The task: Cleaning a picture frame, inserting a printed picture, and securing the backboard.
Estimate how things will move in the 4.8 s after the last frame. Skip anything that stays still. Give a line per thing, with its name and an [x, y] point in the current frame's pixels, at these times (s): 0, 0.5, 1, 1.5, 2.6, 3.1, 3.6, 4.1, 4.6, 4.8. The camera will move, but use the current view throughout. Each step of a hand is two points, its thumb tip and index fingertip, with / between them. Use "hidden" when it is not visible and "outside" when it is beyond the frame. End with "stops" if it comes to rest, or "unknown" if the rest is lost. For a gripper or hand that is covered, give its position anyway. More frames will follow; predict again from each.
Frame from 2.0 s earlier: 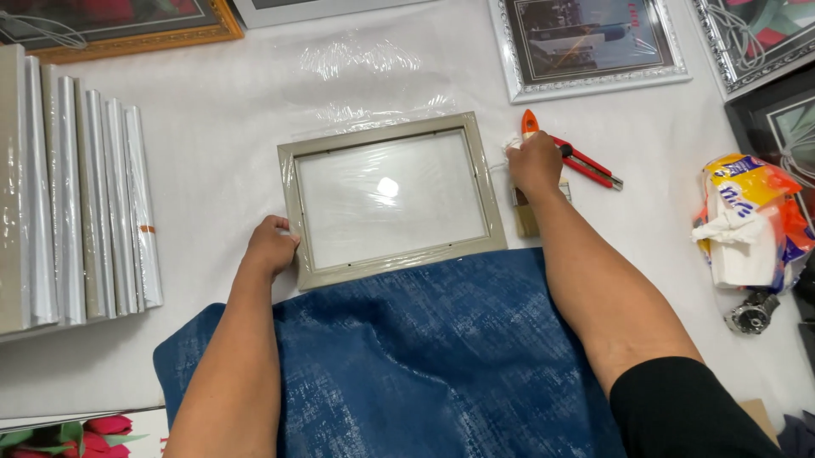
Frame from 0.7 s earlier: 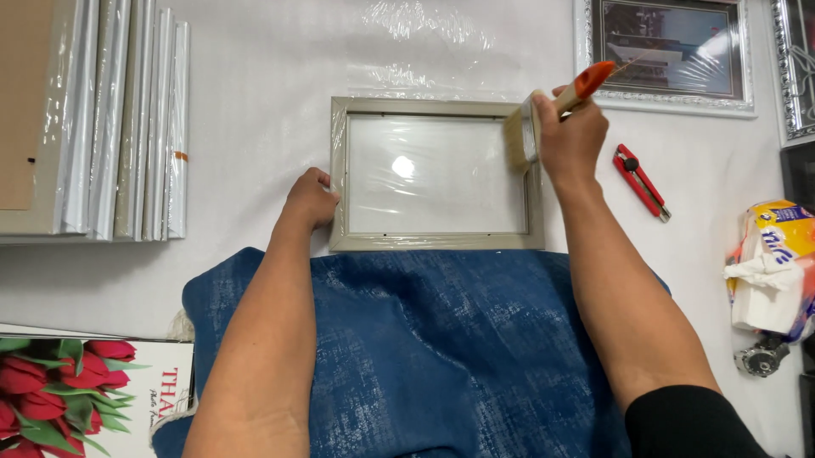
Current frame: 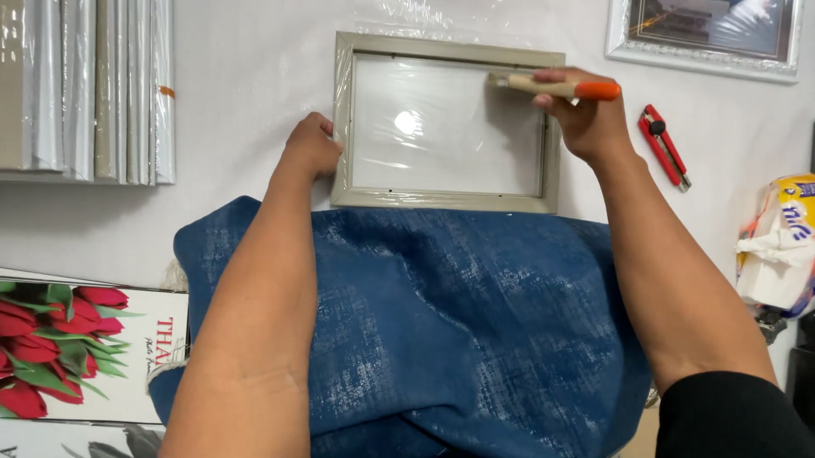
wide paintbrush with orange-tipped handle: [541, 87] [556, 171] [537, 152] [389, 142] [383, 109] [365, 41] [498, 84] [486, 76] [516, 88] [596, 96]
right hand: [534, 99]/[535, 77] [551, 186]/[544, 167] [531, 159]/[532, 149] [381, 138]/[379, 133] [370, 108]/[374, 92] [356, 53]/[340, 41] [506, 96]/[502, 85] [473, 71]/[487, 52] [507, 86]/[517, 85] [594, 103]/[605, 80]

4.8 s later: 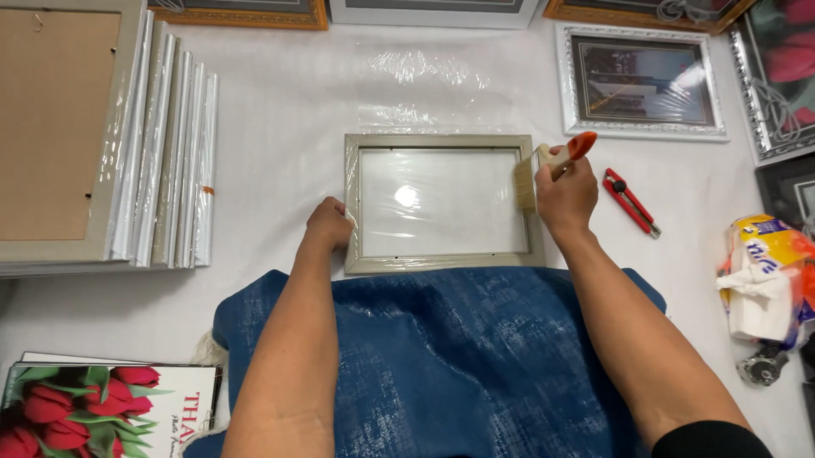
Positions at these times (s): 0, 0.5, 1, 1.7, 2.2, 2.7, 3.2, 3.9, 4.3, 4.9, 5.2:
wide paintbrush with orange-tipped handle: [548, 165] [419, 188] [534, 175] [552, 205] [629, 221] [620, 188] stops
left hand: [351, 226]/[345, 216] [344, 222]/[347, 213] [344, 222]/[347, 211] [356, 222]/[347, 214] [355, 222]/[346, 213] [350, 211]/[318, 207] [95, 423]/[85, 413] outside outside outside outside
right hand: [547, 170]/[552, 153] [404, 190]/[411, 173] [526, 191]/[523, 179] [568, 207]/[576, 196] [650, 220]/[646, 207] [602, 229]/[609, 205] [353, 283]/[341, 268] outside/[183, 443] outside/[205, 449] outside/[206, 450] [194, 441]/[203, 439]

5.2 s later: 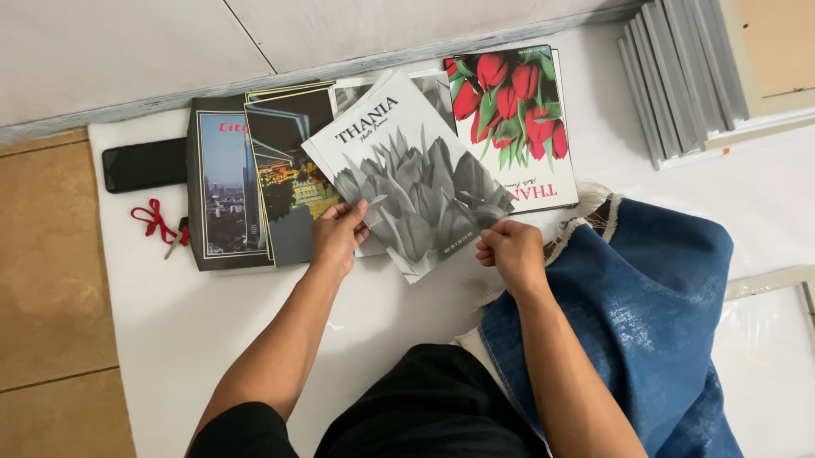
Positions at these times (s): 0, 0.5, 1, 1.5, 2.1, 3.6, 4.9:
grey tulip THANIA print: [413, 176] [413, 182] [454, 186] [693, 396] outside outside outside
grey tulip THANIA print: [388, 181] [391, 188] [379, 177] [467, 218] [467, 218] hidden hidden
left hand: [364, 203]/[356, 209] [368, 201]/[363, 214] [371, 207]/[359, 210] [578, 202]/[557, 169] outside outside outside
right hand: [486, 233]/[485, 238] [479, 224]/[480, 244] [507, 233]/[507, 237] outside/[813, 450] outside outside outside

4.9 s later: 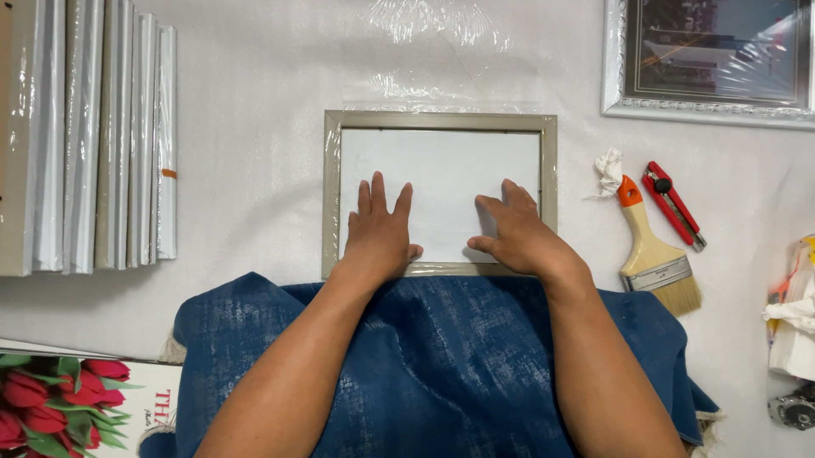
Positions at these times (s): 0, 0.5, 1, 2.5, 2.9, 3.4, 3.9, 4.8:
clear plastic film: [439, 48] [439, 48] [439, 48] outside [460, 157] [456, 178] [443, 189] [445, 193]
left hand: [416, 249]/[404, 187] [406, 249]/[400, 186] [409, 251]/[400, 187] outside [353, 185]/[358, 177] [343, 217]/[352, 212] [318, 200]/[315, 206] [360, 236]/[346, 226]
right hand: [474, 242]/[483, 199] [474, 248]/[480, 189] [476, 254]/[483, 188] outside [592, 194]/[587, 178] [573, 214]/[572, 205] [580, 217]/[585, 195] [525, 238]/[553, 230]

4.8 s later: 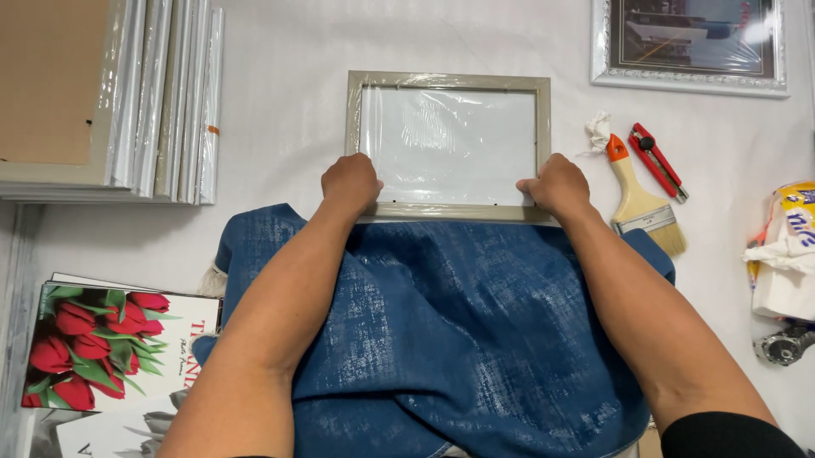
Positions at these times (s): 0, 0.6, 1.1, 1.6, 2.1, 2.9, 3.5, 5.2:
clear plastic film: [448, 150] [451, 147] [446, 143] [445, 134] [442, 148] [426, 130] stops
brown backboard with metal hangers: hidden hidden [799, 432] [799, 432] [799, 432] [799, 432] outside [520, 83]
left hand: [374, 185]/[362, 178] [426, 221]/[423, 163] [415, 217]/[427, 175] [437, 107]/[431, 79] [433, 143]/[407, 99] [455, 160]/[439, 118] [688, 456]/[692, 431] [387, 59]/[395, 78]
right hand: [520, 185]/[546, 178] [474, 216]/[481, 172] [501, 211]/[488, 192] [461, 113]/[458, 88] [446, 160]/[471, 102] [530, 172]/[542, 138] outside unknown

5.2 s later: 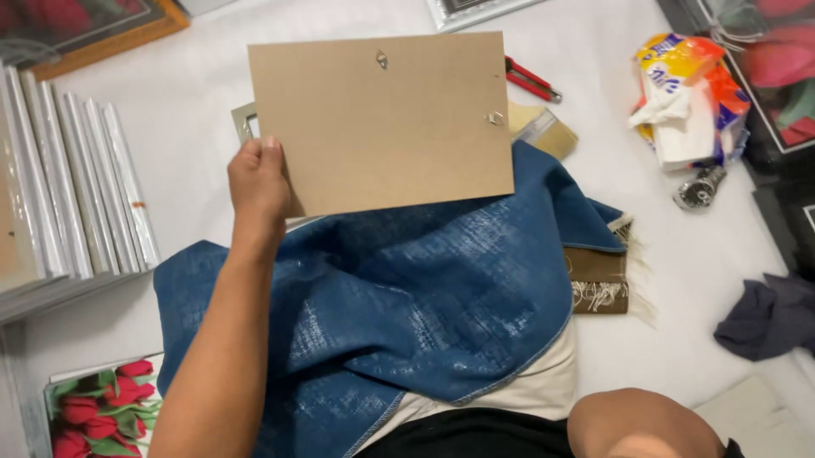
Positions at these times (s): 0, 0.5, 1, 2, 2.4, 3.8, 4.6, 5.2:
brown backboard with metal hangers: [385, 123] [281, 110] [287, 129] [288, 117] [286, 121] [328, 130] [237, 84] [267, 110]
left hand: [267, 142]/[281, 154] [192, 148]/[212, 162] [224, 170]/[226, 170] [220, 159]/[237, 159] [221, 158]/[229, 164] [253, 158]/[267, 176] [121, 143]/[182, 120] [211, 162]/[209, 153]

